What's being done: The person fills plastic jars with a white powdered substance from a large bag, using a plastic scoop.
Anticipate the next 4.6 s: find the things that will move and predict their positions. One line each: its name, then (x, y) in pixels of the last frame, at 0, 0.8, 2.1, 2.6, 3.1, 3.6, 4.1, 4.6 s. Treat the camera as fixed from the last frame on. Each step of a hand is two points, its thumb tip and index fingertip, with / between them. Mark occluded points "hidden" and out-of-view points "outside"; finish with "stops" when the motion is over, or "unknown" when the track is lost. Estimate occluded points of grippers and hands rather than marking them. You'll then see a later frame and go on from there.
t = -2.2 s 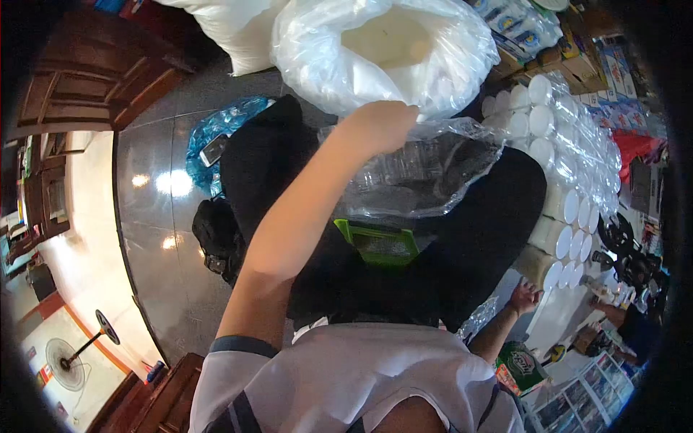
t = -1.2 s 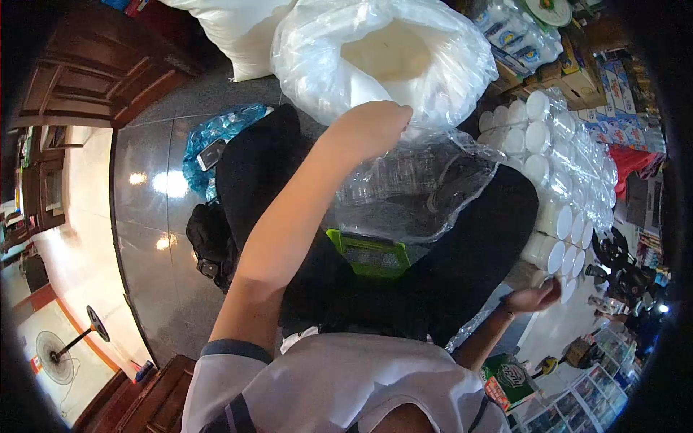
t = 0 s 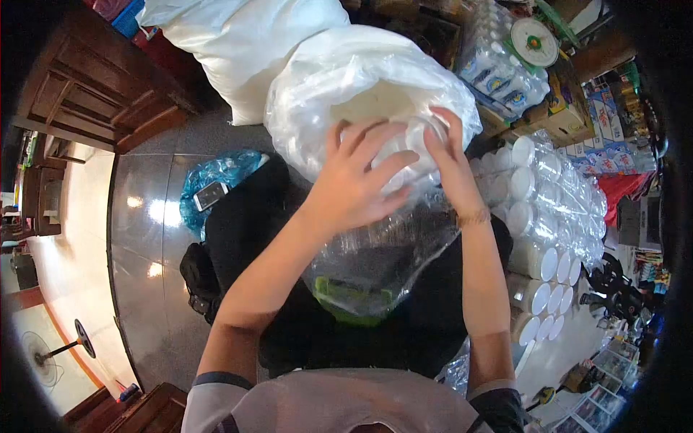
clear plastic jar: (396, 157) (383, 132) (338, 61) (328, 62) (324, 63) (339, 60) (288, 48) (317, 55)
white jar lid: (427, 141) (551, 176) (553, 203) stops
translucent plastic scoop cup: hidden hidden hidden hidden hidden hidden (347, 115) (374, 120)
left hand: (399, 185)/(412, 152) (341, 110)/(396, 115) (303, 39)/(326, 62) (299, 47)/(316, 63) (295, 50)/(311, 67) (319, 57)/(320, 57) (253, 45)/(266, 29) (277, 54)/(297, 21)
right hand: (433, 129)/(433, 113) (562, 161)/(572, 186) (368, 123)/(368, 105) (370, 133)/(374, 130) (368, 120)/(370, 118) (352, 121)/(350, 125) (361, 103)/(353, 111) (399, 101)/(395, 107)

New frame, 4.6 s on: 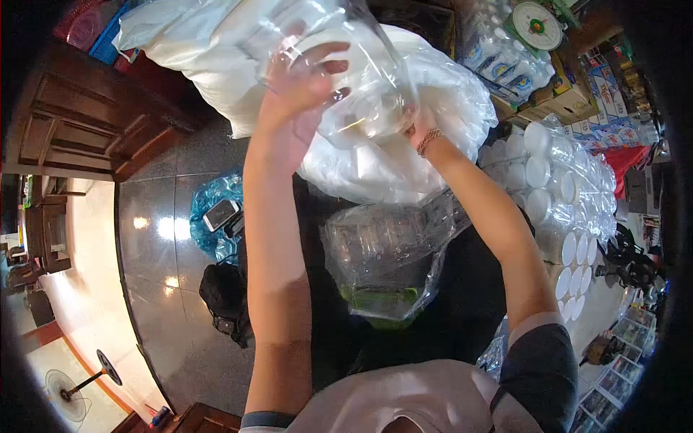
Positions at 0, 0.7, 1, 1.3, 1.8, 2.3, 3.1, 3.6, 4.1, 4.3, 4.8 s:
clear plastic jar: (341, 67) (357, 160) (374, 138) (383, 130) (389, 119) (407, 113) (395, 111) (392, 96) (368, 97) stops
translucent plastic scoop cup: (388, 121) (437, 126) (431, 117) (428, 116) (433, 103) (438, 82) (435, 47) (460, 30) (401, 107) (386, 102) hidden
left hand: (299, 70)/(307, 25) (370, 201)/(346, 125) (387, 184)/(370, 104) (394, 175)/(372, 100) (410, 162)/(374, 91) (423, 146)/(379, 83) (432, 138)/(372, 78) (426, 134)/(354, 77) (401, 117)/(316, 74) (401, 114)/(319, 74) (398, 112)/(320, 72)
right hand: (411, 100)/(408, 106) (469, 113)/(478, 125) (468, 101)/(464, 114) (457, 96)/(449, 107) (451, 75)/(450, 84) (440, 73)/(449, 75) (428, 97)/(437, 86) (497, 62)/(502, 70) (413, 121)/(416, 125) (399, 122)/(401, 120) (378, 133)/(381, 132)

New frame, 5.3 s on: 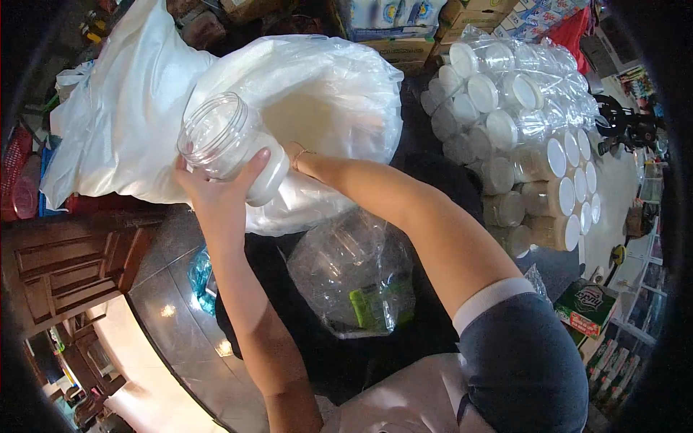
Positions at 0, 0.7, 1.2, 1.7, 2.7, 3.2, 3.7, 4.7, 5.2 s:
clear plastic jar: (235, 146) (227, 148) (229, 174) (267, 164) (274, 161) (286, 170) (264, 174) (218, 183) (213, 172)
translucent plastic scoop cup: hidden (282, 134) (311, 121) (313, 104) (296, 124) (281, 102) (268, 83) (268, 129) (285, 135)
left hand: (269, 152)/(193, 144) (261, 155)/(186, 145) (265, 191)/(190, 167) (293, 193)/(230, 145) (299, 190)/(240, 142) (330, 165)/(260, 143) (309, 161)/(266, 147) (253, 178)/(174, 191) (274, 184)/(167, 187)
right hand: (267, 159)/(269, 156) (294, 126)/(296, 132) (346, 101)/(356, 120) (333, 79)/(338, 96) (297, 121)/(321, 112) (265, 142)/(282, 129) (265, 177)/(273, 164) (287, 137)/(291, 117) (300, 140)/(292, 117)

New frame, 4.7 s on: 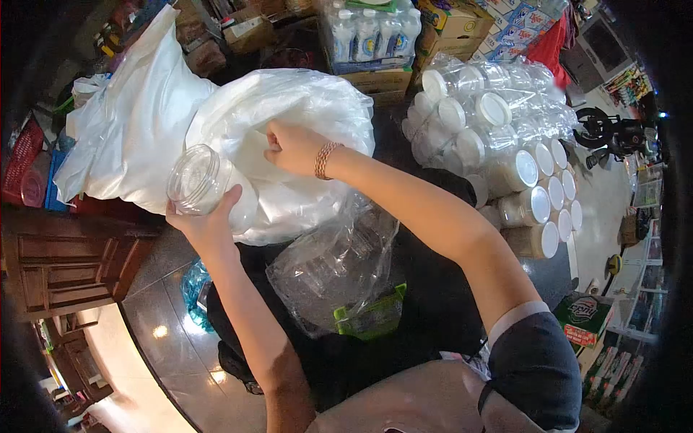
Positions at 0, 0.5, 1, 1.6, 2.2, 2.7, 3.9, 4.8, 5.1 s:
clear plastic jar: (211, 189) (207, 176) (181, 186) (182, 179) (194, 169) (178, 180) (244, 174) (254, 166) (255, 167)
translucent plastic scoop cup: (253, 149) (269, 156) (266, 157) hidden hidden (267, 160) (247, 148) (250, 126) (244, 129)
left hand: (238, 186)/(175, 194) (251, 186)/(170, 186) (221, 186)/(149, 198) (221, 183)/(148, 190) (225, 180)/(162, 177) (212, 187)/(150, 189) (270, 197)/(212, 168) (289, 181)/(217, 164) (290, 183)/(218, 165)
right hand: (268, 156)/(273, 140) (281, 160)/(276, 141) (278, 154)/(285, 144) (281, 154)/(284, 149) (266, 163)/(274, 163) (280, 136)/(289, 146) (266, 136)/(277, 127) (273, 133)/(284, 113) (270, 139)/(274, 121)

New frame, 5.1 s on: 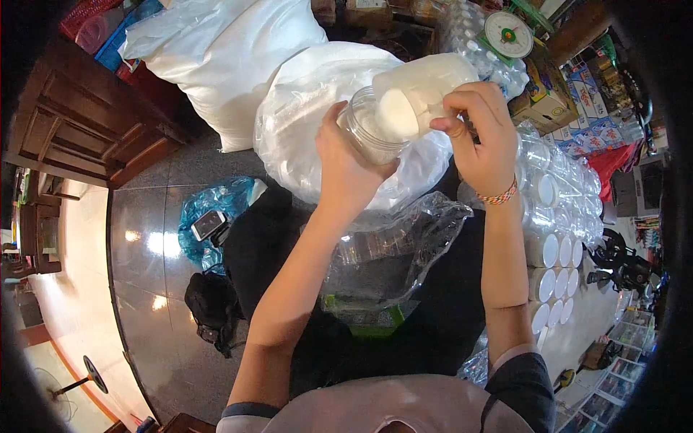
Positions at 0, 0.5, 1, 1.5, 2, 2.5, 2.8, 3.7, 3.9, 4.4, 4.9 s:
clear plastic jar: (374, 128) (377, 130) (380, 123) (362, 97) (351, 90) (246, 183) (260, 111) (318, 117) (334, 113) (371, 146) (376, 240)
white jar lid: (546, 192) (546, 192) (546, 192) (546, 192) (546, 192) (546, 192) (546, 192) (545, 185) (534, 124) (394, 130) (399, 192)
translucent plastic scoop cup: (419, 93) (414, 88) (437, 74) (462, 74) (459, 78) (439, 80) (397, 122) hidden hidden hidden hidden
left hand: (394, 160)/(340, 105) (395, 162)/(339, 106) (399, 160)/(341, 102) (401, 141)/(316, 75) (394, 121)/(310, 48) (298, 139)/(256, 49) (294, 116)/(229, 69) (356, 140)/(280, 89) (371, 140)/(295, 90) (395, 176)/(353, 106) (369, 236)/(413, 175)
right hand: (435, 116)/(452, 106) (425, 120)/(441, 108) (484, 80)/(479, 79) (508, 74)/(498, 82) (503, 79)/(494, 88) (487, 81)/(481, 87) (428, 100)/(425, 115) (537, 174)/(555, 171) (534, 121)/(535, 119) (396, 95)/(385, 82) (441, 236)/(369, 186)

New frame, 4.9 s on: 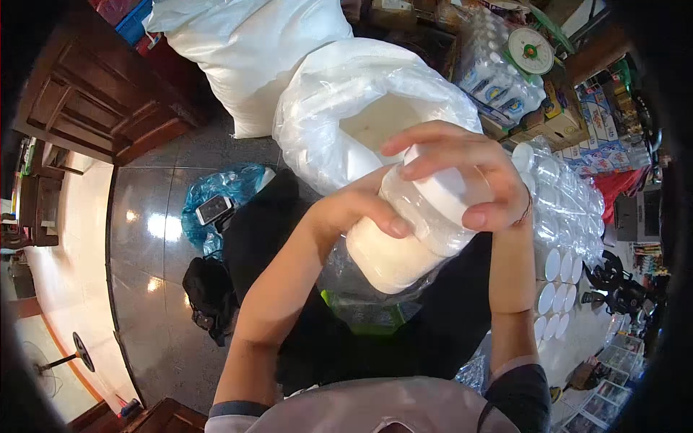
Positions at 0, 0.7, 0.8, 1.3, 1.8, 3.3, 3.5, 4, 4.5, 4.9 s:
clear plastic jar: (409, 233) (410, 163) (412, 159) (530, 249) (535, 281) (521, 264) stops
white jar lid: (442, 186) (425, 145) (425, 145) (557, 270) (549, 284) (536, 266) stops
left hand: (402, 228)/(441, 174) (429, 196)/(392, 124) (433, 196)/(397, 126) (472, 260)/(499, 193) (393, 222)/(387, 189) (363, 197)/(368, 188) stops
right hand: (476, 233)/(409, 179) (412, 138)/(404, 115) (410, 138)/(410, 105) (551, 253)/(569, 230) (544, 272)/(563, 273) (380, 257)/(386, 250) (357, 257)/(346, 230) (345, 260)/(336, 228) (348, 265)/(339, 234) (347, 271)/(339, 240)

